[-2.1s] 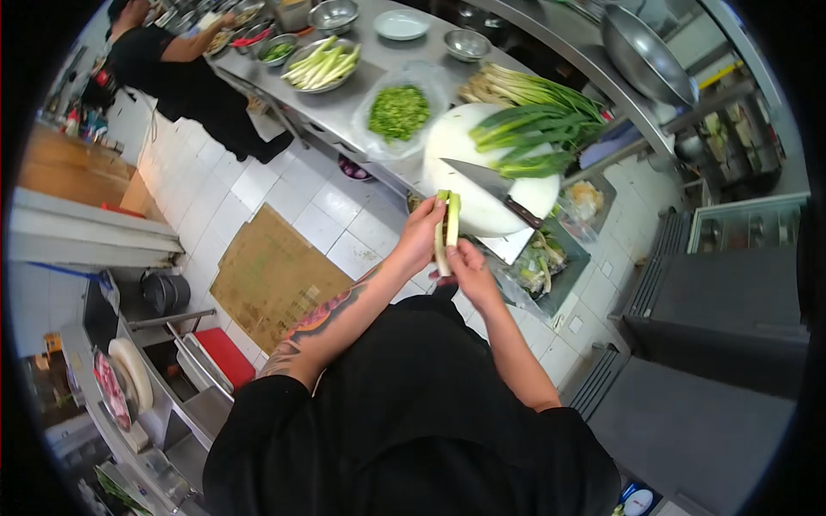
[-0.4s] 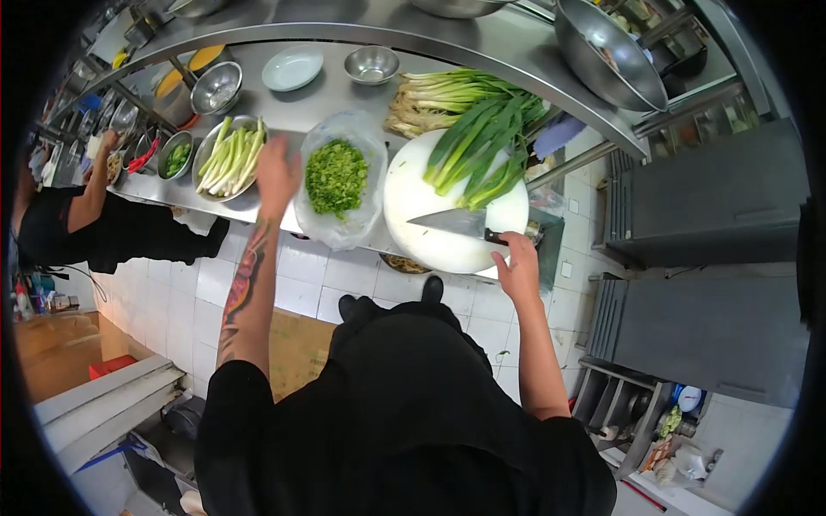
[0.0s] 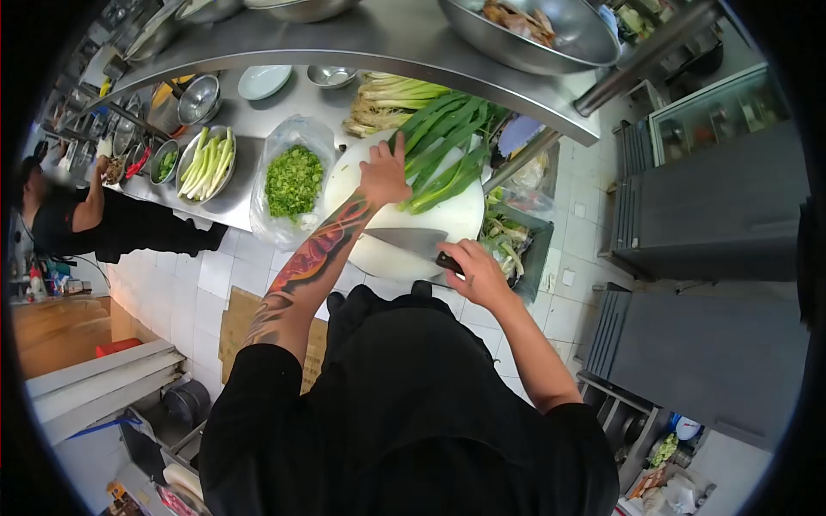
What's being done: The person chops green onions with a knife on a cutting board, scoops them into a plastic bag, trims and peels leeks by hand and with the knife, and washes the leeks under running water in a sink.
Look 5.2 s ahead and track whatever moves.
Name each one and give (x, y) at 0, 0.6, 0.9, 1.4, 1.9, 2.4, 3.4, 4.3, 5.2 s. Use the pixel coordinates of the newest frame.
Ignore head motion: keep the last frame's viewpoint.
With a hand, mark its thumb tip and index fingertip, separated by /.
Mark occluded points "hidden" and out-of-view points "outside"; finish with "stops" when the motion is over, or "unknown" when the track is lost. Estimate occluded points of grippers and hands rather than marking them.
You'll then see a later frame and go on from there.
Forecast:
kitchen knife with dark handle: (421, 245) (490, 268) (504, 277) (503, 288) (487, 310) (450, 233) (350, 177) (411, 215) (380, 236)
bunch of cut green leek tops: (441, 148) (449, 153) (466, 155) (462, 168) stops
pair of leeks with pale stalks: hidden hidden hidden hidden (401, 118) (397, 129) (357, 199) (339, 237) (310, 262)
left hand: (405, 184)/(395, 130) (425, 168)/(418, 138) (435, 204)/(435, 156) (429, 139)/(425, 133) (400, 93)/(400, 88) (373, 144)/(367, 137) (344, 251)/(339, 254) (331, 254)/(336, 228) (315, 280)/(312, 256)
right hand: (452, 271)/(444, 244) (515, 301)/(517, 281) (527, 304)/(529, 286) (519, 328)/(524, 307) (486, 351)/(498, 335) (462, 279)/(466, 253) (365, 206)/(372, 199) (429, 252)/(434, 240) (400, 259)/(403, 247)

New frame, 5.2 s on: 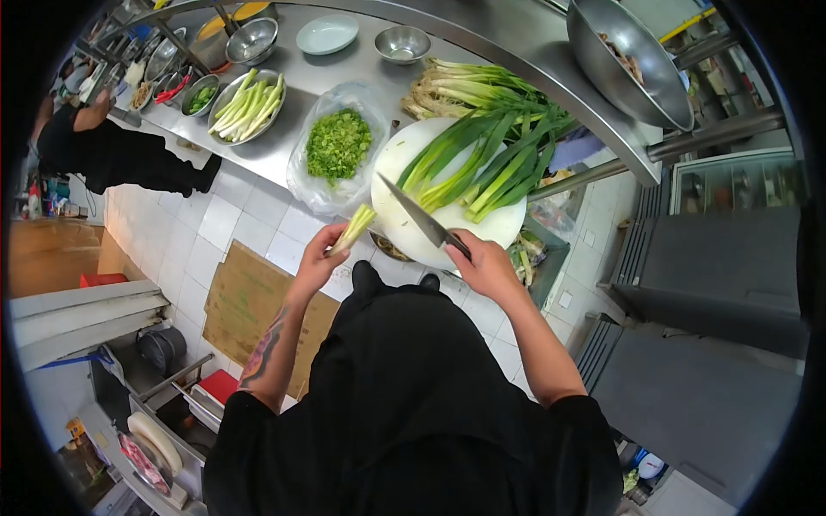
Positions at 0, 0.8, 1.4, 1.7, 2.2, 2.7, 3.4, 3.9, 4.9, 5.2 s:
kitchen knife with dark handle: (426, 219) (453, 232) (453, 232) (453, 232) (453, 232) (453, 232) (453, 232) (453, 232) hidden hidden
pair of leeks with pale stalks: (352, 230) (540, 221) (561, 248) (603, 263) (602, 268) (612, 271) (562, 251) (252, 354) outside outside
left hand: (348, 249)/(350, 224) (521, 213)/(528, 205) (559, 233)/(565, 235) (594, 238)/(597, 245) (589, 255)/(592, 246) (593, 248)/(594, 246) (546, 234)/(552, 236) (260, 325)/(269, 314) (262, 514)/(260, 511) outside
right hand: (450, 246)/(452, 236) (528, 220)/(524, 227) (570, 264)/(558, 254) (588, 272)/(579, 267) (602, 268)/(596, 261) (603, 262)/(598, 260) (549, 263)/(559, 242) (297, 336)/(291, 323) (239, 499)/(243, 496) (240, 504)/(242, 500)

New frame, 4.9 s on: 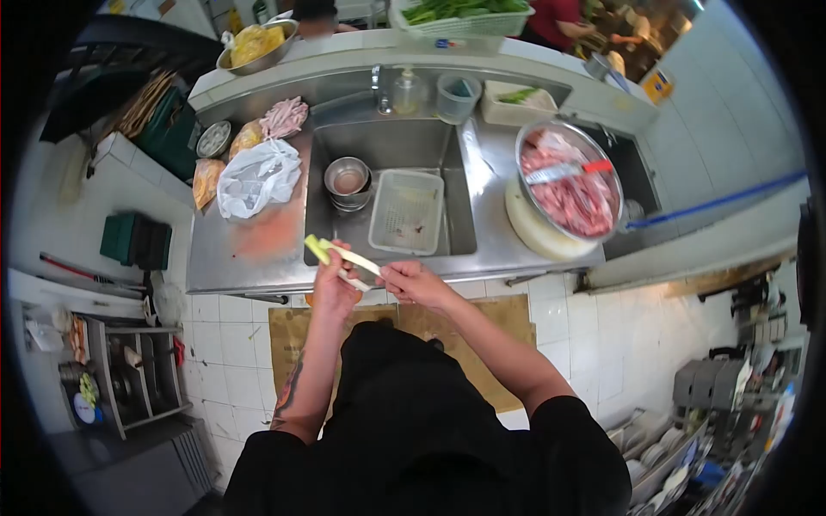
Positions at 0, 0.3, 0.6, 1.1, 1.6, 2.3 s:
pair of leeks with pale stalks: (341, 259) (299, 215) (343, 201) (373, 135) (381, 143) (382, 131)
left hand: (330, 245)/(337, 238) (280, 204)/(287, 197) (332, 186)/(343, 183) (381, 132)/(388, 131) (379, 132)/(391, 145) (374, 131)/(379, 134)
right hand: (383, 267)/(379, 281) (384, 156)/(383, 167) (353, 143)/(354, 144) (374, 114)/(370, 126) (379, 148)/(380, 155) (380, 116)/(378, 122)

